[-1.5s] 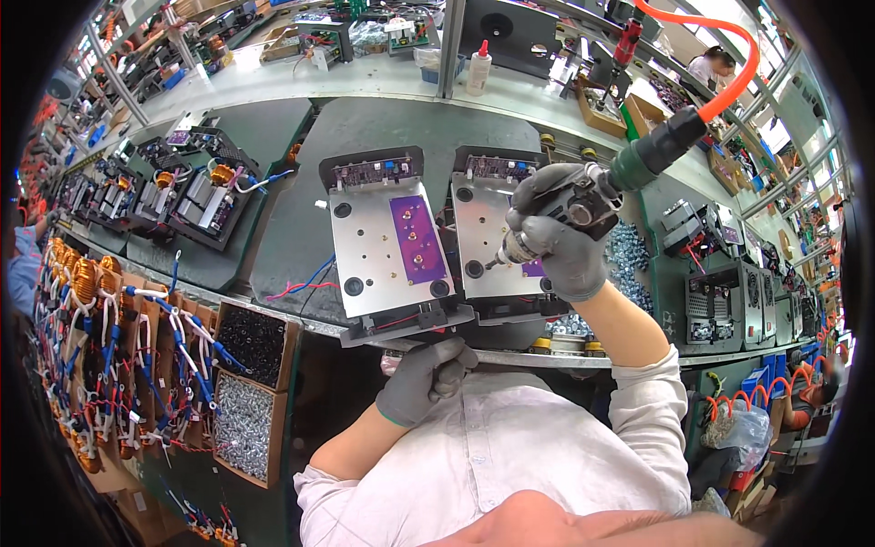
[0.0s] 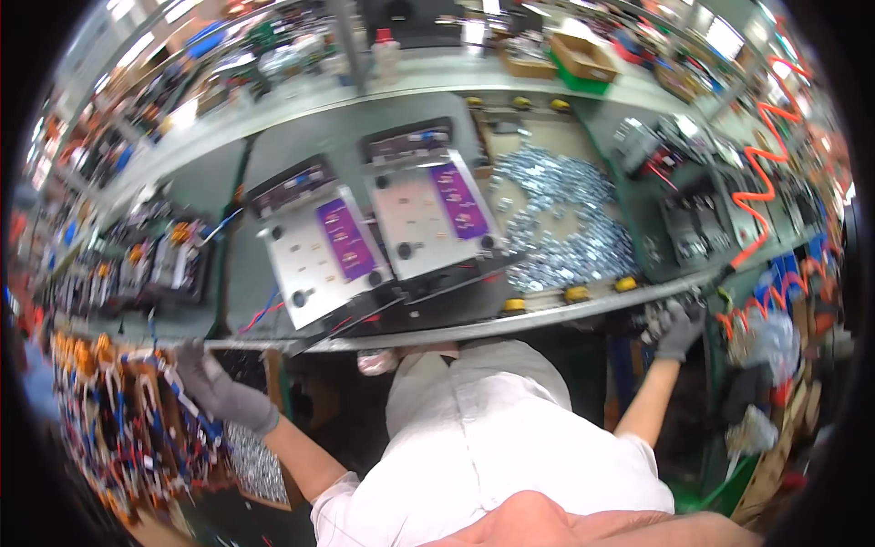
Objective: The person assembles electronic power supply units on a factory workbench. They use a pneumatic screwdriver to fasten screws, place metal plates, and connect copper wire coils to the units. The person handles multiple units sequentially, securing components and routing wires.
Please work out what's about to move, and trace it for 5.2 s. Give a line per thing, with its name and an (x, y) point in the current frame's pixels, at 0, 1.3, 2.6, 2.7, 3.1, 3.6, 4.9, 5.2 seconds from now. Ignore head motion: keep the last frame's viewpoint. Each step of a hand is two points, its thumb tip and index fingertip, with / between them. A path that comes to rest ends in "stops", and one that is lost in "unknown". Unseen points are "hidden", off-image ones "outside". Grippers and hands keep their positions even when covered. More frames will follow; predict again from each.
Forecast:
metal power supply chassis with purple board: (319, 254) (319, 254) (275, 234) (273, 231) (237, 239) stops
metal power supply chassis with purple board: (429, 212) (429, 212) (373, 198) (365, 200) (332, 206) (324, 203) (329, 213) (326, 213)
dark green work pallet: (366, 226) (366, 226) (328, 242) (320, 245) (298, 263) (283, 256) (331, 224) (331, 224)
dark green work pallet: (680, 198) (680, 198) (680, 198) (680, 198) (680, 198) (680, 198) (652, 183) (606, 187)
left hand: (206, 358)/(187, 343) (476, 340)/(467, 327) (242, 264)/(237, 254) (234, 268)/(231, 258) (364, 234)/(347, 226) (369, 234)/(351, 240) (347, 241)/(339, 240) (342, 244)/(337, 241)
right hand: (671, 304)/(685, 297) (470, 300)/(458, 290) (419, 211)/(408, 215) (398, 218)/(392, 220) (382, 216)/(373, 213) (531, 240)/(539, 218) (592, 206)/(606, 200) (506, 230)/(523, 212)

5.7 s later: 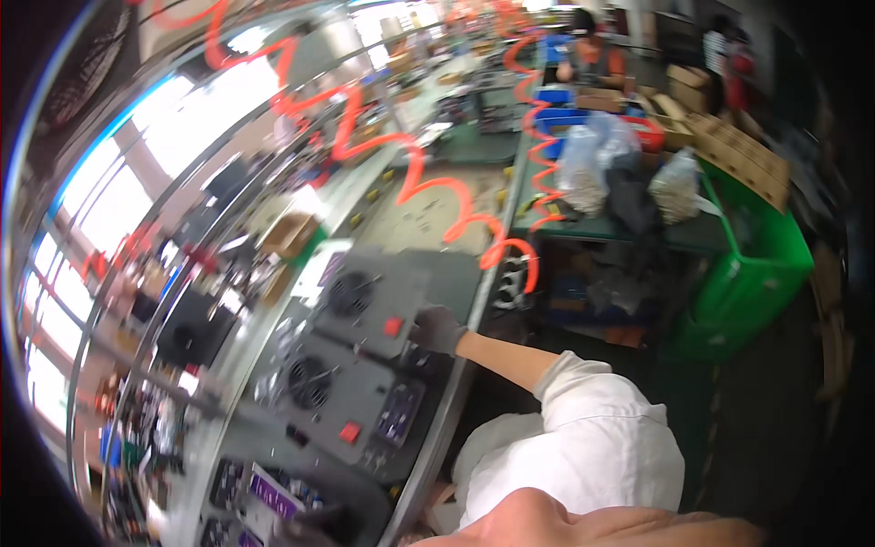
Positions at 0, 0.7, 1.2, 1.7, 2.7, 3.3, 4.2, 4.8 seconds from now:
gray power supply chassis with fan: (335, 399) (341, 389) (331, 391) (351, 377) (336, 375) stops
gray power supply chassis with fan: (369, 304) (383, 305) (365, 306) (395, 279) hidden hidden (371, 289) (371, 289)
copper coil with leads: hidden hidden hidden hidden hidden hidden (353, 488) (344, 441)
left hand: (296, 498)/(286, 499) (417, 430)/(377, 421) (411, 428)/(375, 419) (408, 428)/(377, 419) unknown
right hand: (402, 331)/(402, 316) (438, 314)/(442, 311) (388, 321)/(388, 303) (411, 361)/(399, 355) (378, 442)/(373, 442) (378, 452)/(373, 453) (386, 460)/(376, 454) (390, 446)/(379, 443)

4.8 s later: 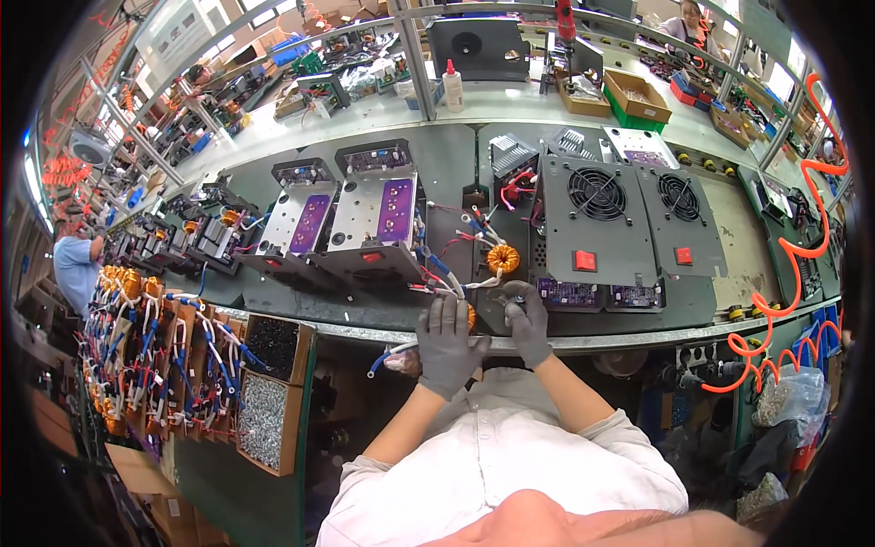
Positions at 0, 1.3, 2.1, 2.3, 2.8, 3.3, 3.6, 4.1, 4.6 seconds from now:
copper coil with leads: (465, 317) (494, 349) (503, 322) (545, 320) (648, 288) stops
left hand: (482, 332)/(464, 299) (468, 348)/(514, 319) (484, 303)/(524, 294) (552, 318)/(558, 302) (660, 290)/(663, 282) (655, 290)/(659, 284) (653, 288)/(655, 279) stops
right hand: (510, 302)/(508, 288) (562, 317)/(563, 298) (587, 316)/(580, 307) (629, 303)/(628, 294) (645, 246)/(645, 237) (637, 239)/(638, 231) stops

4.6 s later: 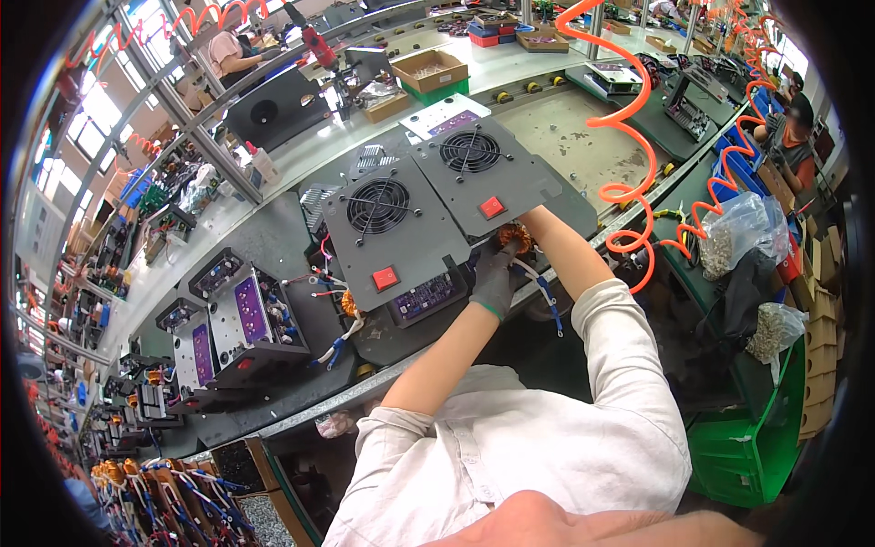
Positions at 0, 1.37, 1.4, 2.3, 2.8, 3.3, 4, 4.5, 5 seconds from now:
copper coil with leads: (514, 238) (513, 239) (515, 240) (506, 242) (502, 241) (514, 247) hidden hidden (479, 263)
left hand: (514, 241)/(511, 225) (511, 242)/(507, 230) (510, 243)/(507, 230) (499, 242)/(503, 230) (495, 242)/(500, 231) (502, 256)/(508, 241) (465, 321)/(464, 292) (386, 342)/(365, 318) (380, 307)/(351, 286)
right hand: (480, 202)/(478, 195) (483, 205)/(480, 197) (483, 205)/(480, 198) (467, 201)/(465, 196) (464, 203)/(462, 197) (492, 220)/(491, 214) (271, 341)/(266, 332) (177, 446)/(175, 440) (316, 400)/(304, 398)

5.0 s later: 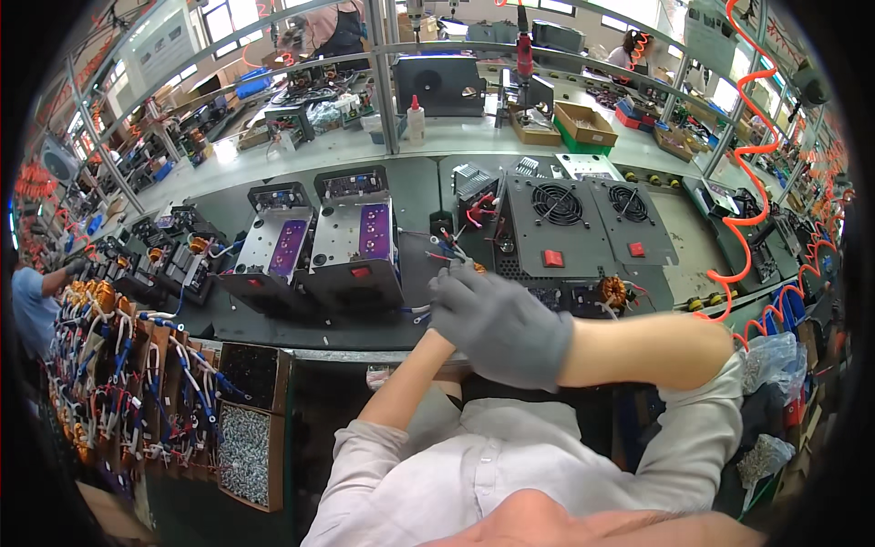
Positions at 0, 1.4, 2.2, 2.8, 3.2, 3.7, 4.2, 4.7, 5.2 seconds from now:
copper coil with leads: (474, 271) (512, 344) (560, 295) (562, 297) (561, 299) (564, 300) stops
left hand: (485, 296)/(472, 264) (506, 356)/(515, 315) (560, 308)/(558, 275) (561, 311)/(562, 273) (560, 313)/(562, 276) (564, 313)/(564, 279) (562, 302)/(566, 276) (568, 311)/(561, 282) (562, 308)/(562, 280)
right hand: (462, 329)/(453, 321) (537, 275)/(540, 266) (564, 249)/(566, 241) (560, 250)/(562, 238) (560, 254)/(562, 241) (567, 253)/(570, 242) (570, 255)/(573, 245) (583, 248)/(584, 236) (578, 242)/(580, 231)

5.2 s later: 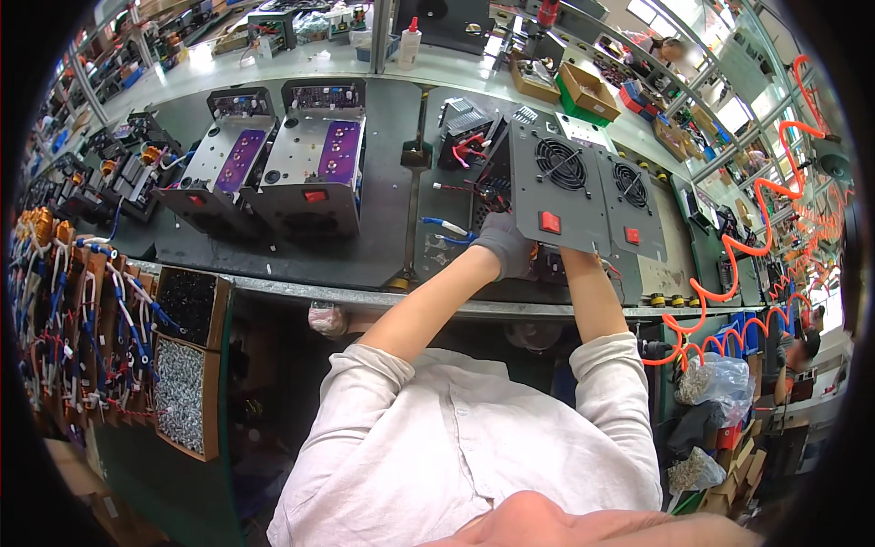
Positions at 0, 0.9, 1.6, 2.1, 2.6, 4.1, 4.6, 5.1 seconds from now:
pneumatic screwdriver: (652, 349) (652, 349) (652, 349) (652, 349) (603, 355) (626, 184) (623, 182) (583, 156)
gray power supply chassis with fan: (554, 191) (554, 191) (527, 156) (532, 163) stops
gray power supply chassis with fan: (632, 209) (632, 209) (597, 188) (664, 195) stops
copper coil with leads: (598, 264) (598, 264) (598, 264) (598, 264) (592, 266) (576, 271) (565, 276) (565, 276)
copper coil with leads: (533, 252) hidden (550, 244) stops
left hand: (526, 266)/(530, 237) (549, 263)/(550, 245) (551, 277)/(549, 249) (556, 269)/(557, 248) (589, 271)/(570, 252) (582, 287)/(563, 265) (550, 200)/(540, 190) (548, 216)/(539, 215)
right hand: (551, 199)/(554, 188) (559, 273)/(566, 257) (582, 89)/(585, 86) (714, 362)/(723, 353) (607, 349)/(617, 343) (599, 188)/(609, 188) (593, 179)/(604, 168) (560, 165)/(571, 159)

